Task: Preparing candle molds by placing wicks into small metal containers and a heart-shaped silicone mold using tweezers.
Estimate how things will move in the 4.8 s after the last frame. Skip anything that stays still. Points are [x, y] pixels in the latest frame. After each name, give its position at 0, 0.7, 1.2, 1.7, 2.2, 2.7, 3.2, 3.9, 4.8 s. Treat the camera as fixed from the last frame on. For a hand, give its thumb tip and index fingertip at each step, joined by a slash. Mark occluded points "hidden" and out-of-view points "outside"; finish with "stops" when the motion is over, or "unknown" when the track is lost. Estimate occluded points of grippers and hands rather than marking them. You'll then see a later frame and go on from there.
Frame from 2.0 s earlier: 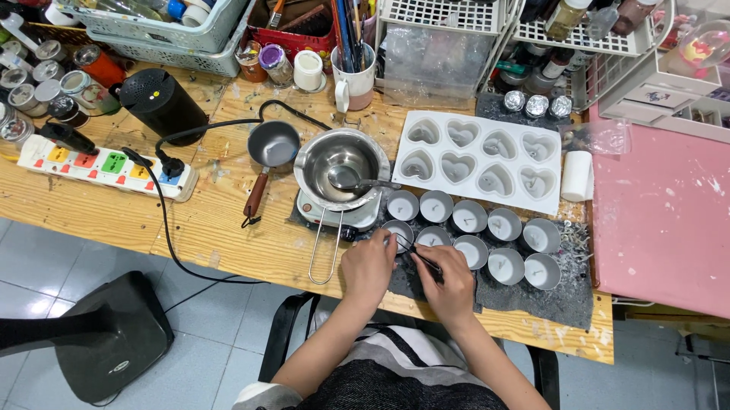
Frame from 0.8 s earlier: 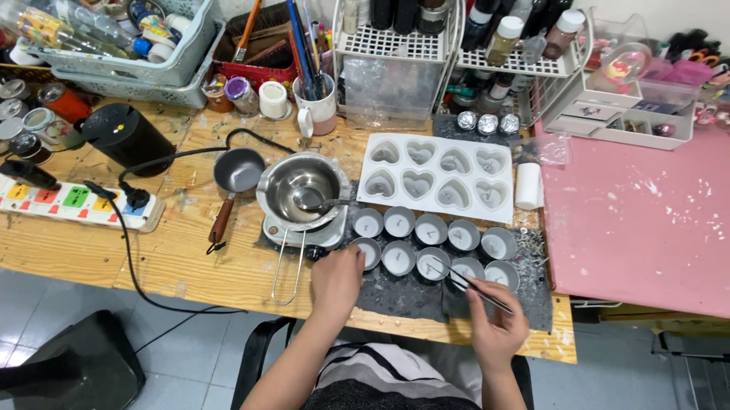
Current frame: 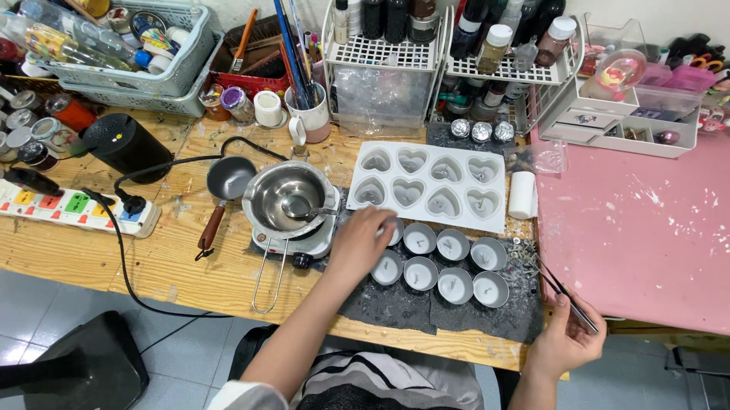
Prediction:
black metal tweezers: [567, 297] [570, 295] [569, 293] [569, 293] [570, 288] [571, 288] [570, 285] [560, 272] [541, 256]
left hand: [394, 227]/[393, 217] [406, 196]/[404, 193] [409, 188]/[405, 185] [417, 160]/[414, 158] [411, 161]/[409, 158] [402, 156]/[402, 155] [446, 180]/[441, 172] [432, 254]/[428, 232] [444, 265]/[439, 237]
right hand: [565, 298]/[580, 301] [561, 294]/[576, 294] [560, 291]/[574, 292] [562, 291]/[573, 289] [560, 287]/[572, 286] [568, 292]/[576, 288] [568, 293]/[579, 287] [558, 279]/[564, 278] [494, 283]/[490, 266]

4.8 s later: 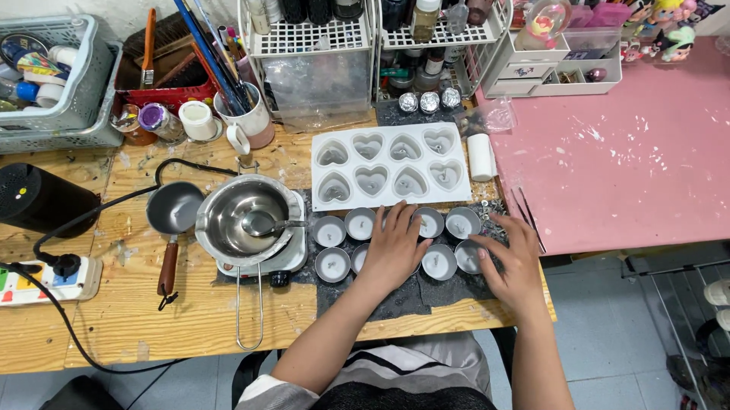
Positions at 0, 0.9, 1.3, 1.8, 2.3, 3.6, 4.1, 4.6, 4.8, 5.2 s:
small clear plastic bag: [488, 117] [488, 117] [488, 117] [488, 117] [488, 117] [483, 113] [480, 150] [401, 218] [408, 218] [412, 220]
left hand: [428, 244]/[416, 218] [428, 245]/[419, 219] [428, 246]/[423, 222] [421, 254]/[430, 240] [427, 265]/[433, 261] [427, 253]/[436, 243] [440, 247]/[449, 228] [388, 216]/[407, 226] [392, 214]/[401, 219] [400, 221]/[406, 221]
right hand: [481, 251]/[474, 236] [474, 235]/[466, 221] [476, 239]/[464, 231] [507, 240]/[481, 241] [502, 250]/[476, 244] [494, 134]/[494, 124] [491, 178]/[497, 156] [411, 251]/[411, 251] [404, 246]/[407, 246] [412, 244]/[419, 241]

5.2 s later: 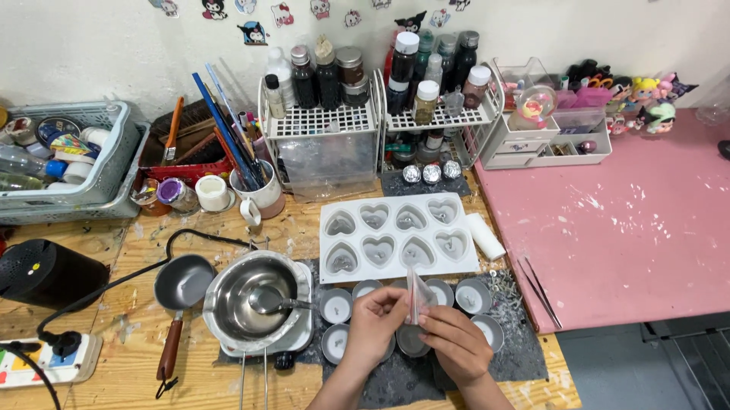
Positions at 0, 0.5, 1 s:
small clear plastic bag: [417, 296] [408, 285] [408, 282]
left hand: [406, 300]/[412, 299] [428, 314]/[421, 307] [427, 308]/[417, 304]
right hand: [419, 330]/[426, 327] [431, 309]/[435, 292] [430, 303]/[435, 294]

